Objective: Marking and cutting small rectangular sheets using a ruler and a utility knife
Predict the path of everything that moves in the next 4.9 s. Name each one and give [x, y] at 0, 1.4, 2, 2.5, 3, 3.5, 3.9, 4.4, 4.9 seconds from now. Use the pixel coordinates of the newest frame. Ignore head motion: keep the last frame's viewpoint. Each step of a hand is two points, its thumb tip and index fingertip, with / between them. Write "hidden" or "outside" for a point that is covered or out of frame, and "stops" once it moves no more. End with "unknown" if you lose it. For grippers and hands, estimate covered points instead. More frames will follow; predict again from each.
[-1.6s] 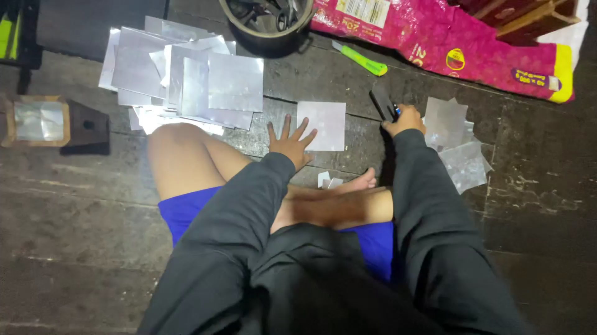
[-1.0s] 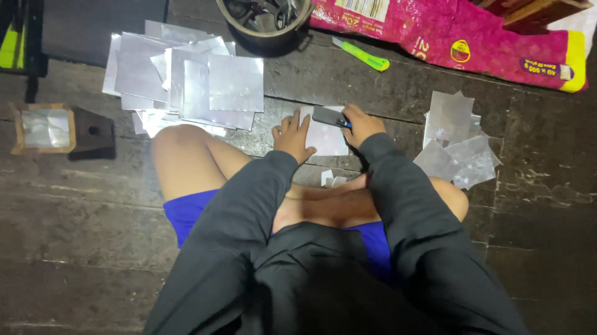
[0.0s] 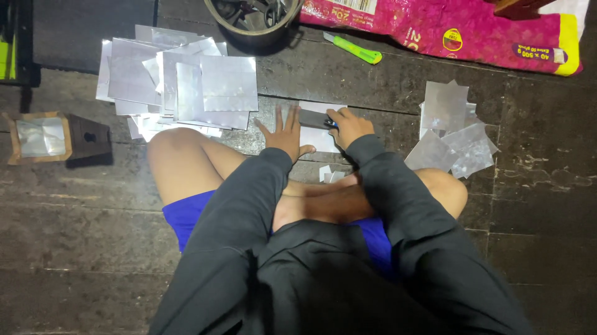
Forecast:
steel ruler: [315, 119] [306, 102] [308, 105] [309, 118] [311, 106] [312, 106] [313, 107] [308, 103] [328, 109]
blue pen: [333, 124] [363, 102] [347, 129] [341, 120] [379, 109] [326, 116] [327, 118] [342, 98] [338, 112]
left hand: [314, 147]/[299, 110] [305, 132]/[300, 106] [307, 131]/[302, 106] [301, 129]/[302, 113] [302, 133]/[302, 111] [304, 134]/[302, 111] [305, 134]/[303, 111] [303, 131]/[297, 105] [300, 135]/[288, 118]
right hand: [336, 131]/[330, 113] [355, 97]/[361, 101] [343, 132]/[347, 123] [339, 127]/[341, 113] [386, 97]/[374, 104] [316, 117]/[318, 113] [315, 117]/[316, 115] [346, 95]/[341, 89] [338, 127]/[345, 103]

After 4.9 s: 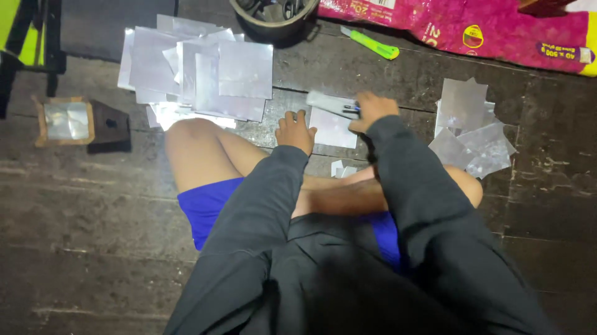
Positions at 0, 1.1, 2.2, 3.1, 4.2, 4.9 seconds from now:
steel ruler: [343, 107] [386, 97] [340, 98] [318, 102] [325, 100] [326, 100]
blue pen: [353, 110] [399, 102] [358, 109] [366, 107] [391, 104] [337, 112]
square silvery sheet: [334, 124] [308, 130] [332, 122] [336, 122] stops
left hand: [314, 131]/[303, 114] [287, 132]/[290, 131] [324, 135]/[308, 142] [322, 142]/[306, 126] [329, 142]/[322, 101] [327, 141]/[318, 95]
right hand: [352, 125]/[361, 102] [382, 100]/[384, 105] [348, 119]/[352, 100] [360, 119]/[366, 109] [390, 89]/[380, 92] [329, 113]/[331, 110]

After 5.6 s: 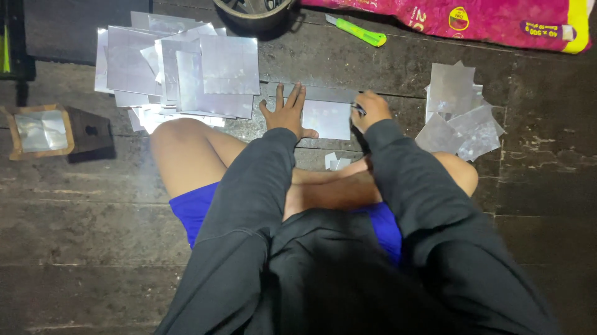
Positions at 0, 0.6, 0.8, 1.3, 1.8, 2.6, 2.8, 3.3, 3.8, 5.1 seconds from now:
steel ruler: [310, 93] [307, 102] [343, 98] [345, 94] [359, 77] [349, 78] [319, 94] [305, 92] stops
blue pen: [359, 109] [324, 98] [359, 96] [356, 89] [369, 77] [365, 85] [337, 92] [320, 96] [367, 86] [324, 98]
square silvery sheet: [327, 115] [326, 115] [325, 111] [322, 108] [303, 102] [319, 111] [319, 113] [321, 115] [323, 111] [317, 111]
left hand: [317, 135]/[304, 88] [315, 134]/[293, 90] [315, 130]/[289, 101] [321, 109]/[295, 105] [292, 116]/[279, 113] [298, 125]/[295, 125] [300, 126]/[295, 128] [307, 123]/[291, 97] [307, 118]/[298, 86] [305, 121]/[298, 88]
right hand: [355, 110]/[357, 107] [328, 116]/[330, 95] [355, 115]/[365, 100] [346, 95]/[351, 97] [358, 84]/[358, 88] [352, 97]/[358, 90] [332, 114]/[338, 97] [320, 102]/[320, 92] [359, 92]/[364, 92] [313, 99]/[314, 98]

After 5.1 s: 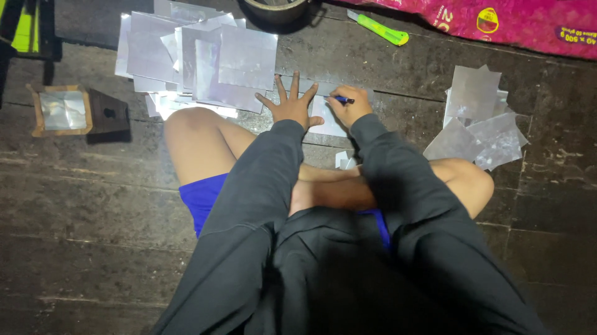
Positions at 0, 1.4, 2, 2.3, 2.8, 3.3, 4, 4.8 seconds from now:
steel ruler: [325, 89] [357, 86] [372, 68] [387, 63] [316, 100] [320, 90] stops
blue pen: [340, 99] [374, 94] [390, 82] [402, 82] [336, 98] [355, 83] [336, 100] [377, 110]
left hand: [319, 120]/[315, 86] [323, 102]/[309, 93] [310, 128]/[298, 119] [314, 126]/[303, 123] [317, 131]/[305, 127] [324, 127]/[313, 86] stops
right hand: [329, 99]/[331, 98] [356, 98]/[362, 102] [372, 83]/[375, 87] [386, 79]/[387, 83] [332, 116]/[338, 99] [340, 95]/[354, 83] [327, 102]/[329, 98] [377, 111]/[378, 105]

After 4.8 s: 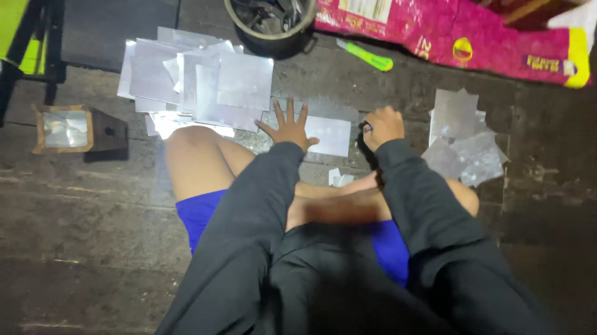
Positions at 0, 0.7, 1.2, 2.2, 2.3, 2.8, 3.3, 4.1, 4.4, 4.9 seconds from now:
steel ruler: [313, 109] [363, 101] [373, 113] [371, 104] [374, 107] [350, 106] [313, 115] [313, 108] stops
blue pen: [367, 127] [380, 112] [434, 142] [387, 115] [393, 116] [370, 112] [328, 119] [362, 107] [395, 101] [331, 119]
square silvery sheet: [327, 131] [325, 131] [210, 79] stops
square silvery sheet: [444, 160] [444, 160] [434, 158] [330, 131] [328, 131] [328, 129] [323, 128] [328, 128] [327, 129] [322, 131]
left hand: [317, 139]/[304, 106] [316, 147]/[295, 120] [222, 96]/[187, 87] [309, 139]/[303, 133] [308, 138]/[298, 129] [309, 137]/[302, 133] [310, 134]/[294, 123] [309, 130]/[299, 103] stops
right hand: [367, 128]/[368, 122] [367, 127]/[383, 116] [430, 159]/[443, 134] [366, 116]/[383, 113] [370, 123]/[396, 113] [358, 124]/[370, 110] [322, 129]/[325, 114] [344, 122]/[361, 110] [391, 94]/[382, 102] [320, 121]/[324, 118]

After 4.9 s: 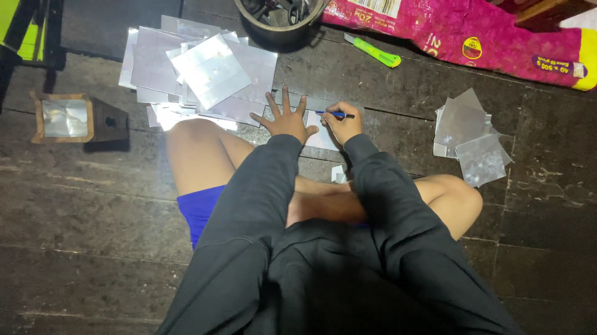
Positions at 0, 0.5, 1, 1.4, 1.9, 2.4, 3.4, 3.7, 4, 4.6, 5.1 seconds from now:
steel ruler: [319, 104] [319, 103] [317, 101] [318, 101] [384, 106] [380, 96] [319, 104] stops
blue pen: [335, 114] [331, 112] [372, 112] [337, 103] [394, 118] [394, 110] [348, 99] [394, 101] [386, 109] [331, 115] [381, 118]
left hand: [313, 127]/[302, 99] [313, 126]/[302, 97] [315, 125]/[302, 95] [334, 141]/[304, 117] [315, 127]/[308, 124] [323, 143]/[319, 147] [319, 142]/[316, 127] [317, 130]/[319, 107] [317, 130]/[318, 105] stops
right hand: [324, 115]/[328, 112] [319, 114]/[322, 112] [371, 115]/[373, 100] [337, 117]/[340, 100] [385, 132]/[401, 118] [384, 121]/[396, 108] [336, 116]/[348, 100] [389, 89]/[390, 102] [381, 96]/[376, 102] [320, 116]/[323, 113] [376, 120]/[376, 111]

